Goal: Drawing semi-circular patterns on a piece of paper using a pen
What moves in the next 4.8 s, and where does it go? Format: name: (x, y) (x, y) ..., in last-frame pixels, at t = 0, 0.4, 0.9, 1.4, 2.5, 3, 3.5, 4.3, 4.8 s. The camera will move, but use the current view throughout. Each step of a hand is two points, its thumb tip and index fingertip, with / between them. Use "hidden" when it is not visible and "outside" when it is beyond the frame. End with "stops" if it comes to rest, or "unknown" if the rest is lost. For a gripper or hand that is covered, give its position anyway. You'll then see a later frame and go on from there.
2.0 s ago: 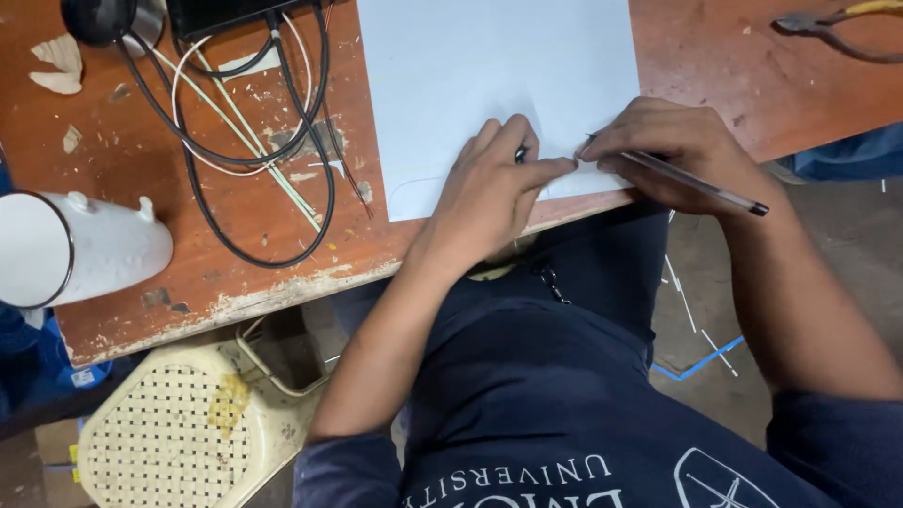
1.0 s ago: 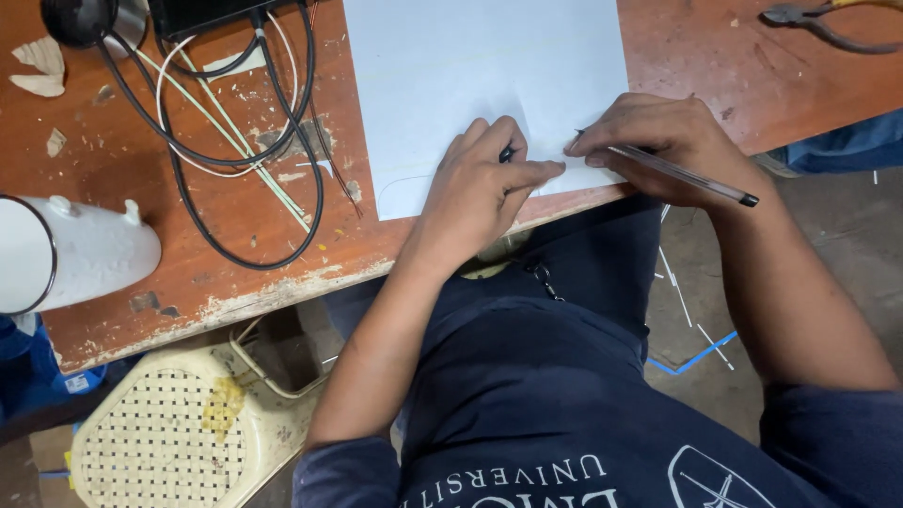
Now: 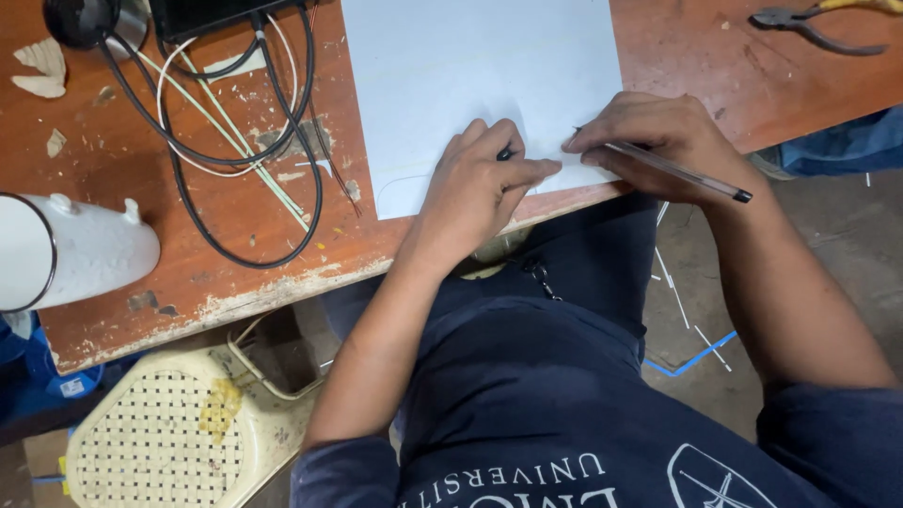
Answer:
clear ballpoint pen: (663, 164) (663, 165) (586, 135) (574, 124) (580, 105) (669, 93) (745, 81) outside hidden
small white rounded template: (567, 174) (587, 169) hidden hidden hidden (566, 173) (564, 175) hidden hidden
thin white wire: (222, 174) (222, 174) (222, 174) (222, 174) (222, 174) (222, 174) (222, 174) (252, 165) (104, 130)
left hand: (540, 174)/(561, 168) (560, 219)/(581, 177) (579, 224)/(580, 195) (576, 233)/(578, 198) (591, 221)/(599, 186) (595, 222)/(599, 184) (597, 236)/(595, 182) (243, 194)/(229, 178) (146, 212)/(153, 210)
right hand: (583, 157)/(570, 146) (586, 163)/(574, 147) (539, 157)/(558, 153) (512, 177)/(533, 182) (514, 151)/(550, 161) (586, 138)/(602, 148) (644, 84)/(638, 100) outside outside

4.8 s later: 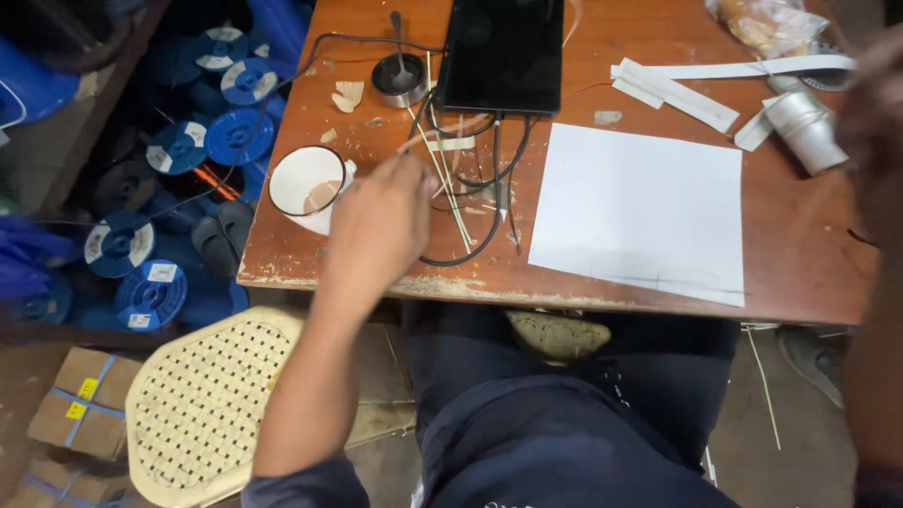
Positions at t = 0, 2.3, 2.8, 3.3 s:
thin white wire: (437, 134) hidden outside outside

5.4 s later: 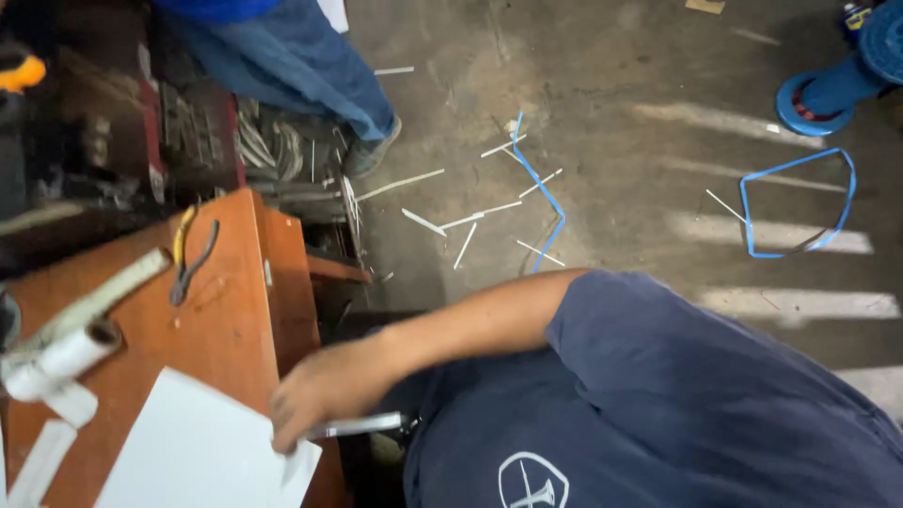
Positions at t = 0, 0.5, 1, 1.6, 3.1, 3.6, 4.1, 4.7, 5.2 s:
clear ballpoint pen: (346, 426) outside outside outside outside outside outside outside outside
white sheet of paper: (198, 473) outside outside outside outside outside stops
right hand: (299, 438)/(288, 448) outside outside outside outside outside outside outside outside

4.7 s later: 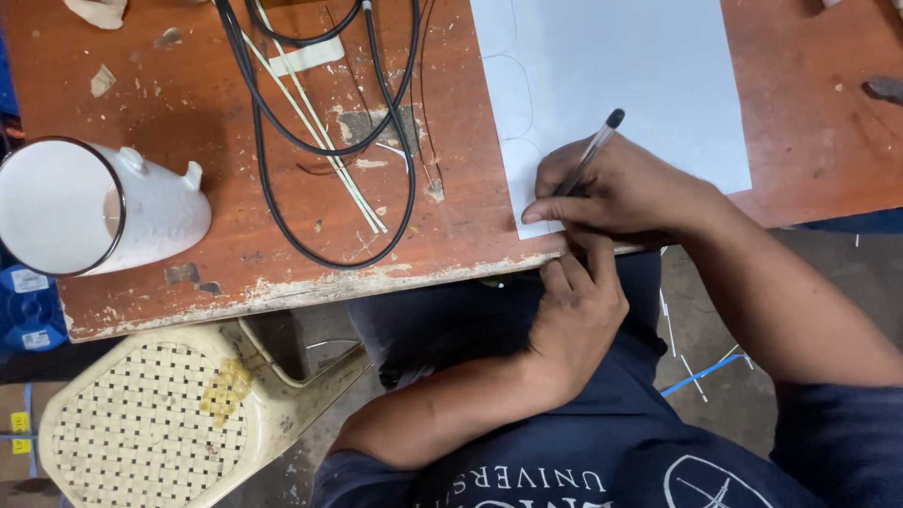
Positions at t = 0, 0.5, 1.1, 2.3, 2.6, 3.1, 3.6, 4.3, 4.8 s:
clear ballpoint pen: (586, 162) (665, 135) (708, 161) (730, 207) (733, 205) (778, 151) (684, 150) (640, 158) (747, 157)
white sheet of paper: (612, 78) (612, 78) (612, 78) (582, 96) stops
small white rounded template: hidden (586, 207) (596, 202) (619, 212) (620, 212) (616, 211) hidden hidden (620, 212)
left hand: (580, 269)/(578, 245) (582, 258)/(588, 212) (588, 258)/(591, 214) (597, 280)/(621, 222) (596, 281)/(620, 224) (592, 278)/(619, 223) (597, 277)/(614, 230) (597, 278)/(601, 245) (598, 269)/(620, 219)
right hand: (528, 218)/(545, 219) (582, 178)/(590, 177) (631, 198)/(640, 204) (634, 199)/(630, 166) (636, 201)/(632, 166) (667, 164)/(673, 154) (595, 206)/(611, 211) (580, 203)/(591, 212) (659, 190)/(660, 195)

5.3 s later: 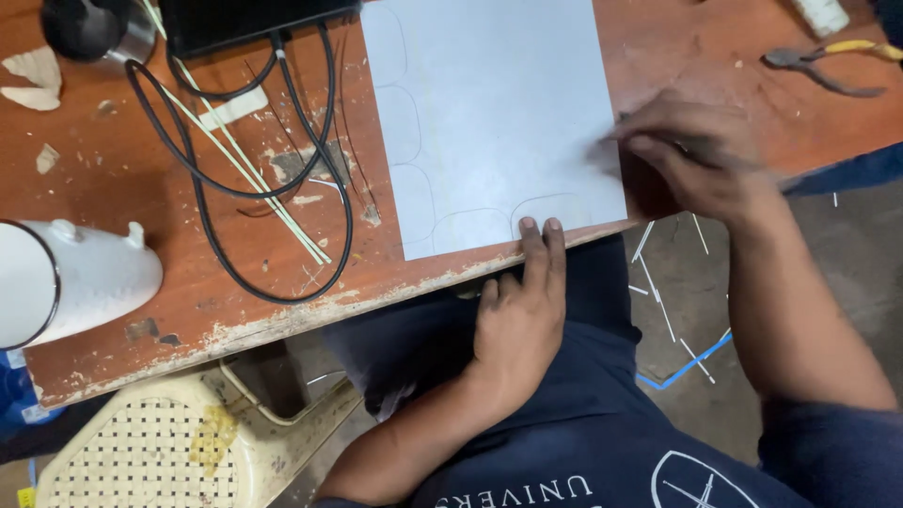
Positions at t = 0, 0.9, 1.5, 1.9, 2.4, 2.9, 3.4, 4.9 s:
clear ballpoint pen: (705, 155) (622, 219) (615, 215) (614, 216) (615, 217) (614, 216) (623, 213) (527, 191)
white sheet of paper: (491, 110) (579, 127) (579, 127) (582, 129) (581, 129) (581, 129) (577, 130) (566, 125)
small white rounded template: (550, 213) (537, 234) (531, 232) (530, 235) (530, 235) (531, 235) (529, 234) hidden
left hand: (537, 278)/(550, 224) (533, 293)/(544, 238) (519, 301)/(534, 243) (518, 302)/(532, 243) (512, 301)/(533, 244) (515, 303)/(534, 245) (517, 301)/(534, 245) (518, 296)/(527, 255)
right hand: (629, 143)/(617, 142) (554, 220)/(538, 199) (554, 230)/(539, 187) (555, 233)/(540, 186) (555, 232)/(539, 186) (555, 232)/(540, 187) (557, 227)/(538, 188) (464, 234)/(486, 241)

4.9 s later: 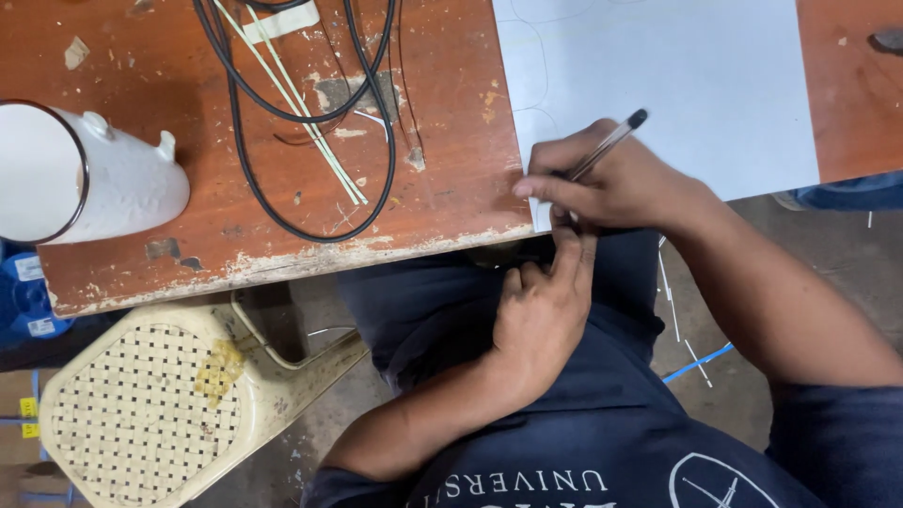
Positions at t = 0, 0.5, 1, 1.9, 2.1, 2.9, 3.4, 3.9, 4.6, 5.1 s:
clear ballpoint pen: (598, 152) (704, 142) (808, 154) (672, 194) (677, 189) (682, 185) stops
white sheet of paper: (655, 82) (655, 82) (660, 90) (588, 88) (588, 83) stops
left hand: (564, 267)/(580, 224) (558, 263)/(590, 208) (553, 274)/(582, 214) (563, 258)/(584, 197) (579, 260)/(592, 202) stops
right hand: (520, 192)/(542, 203) (607, 160)/(627, 179) (701, 142)/(694, 151) (605, 183)/(594, 154) (610, 182)/(597, 154) (614, 185)/(603, 152) stops

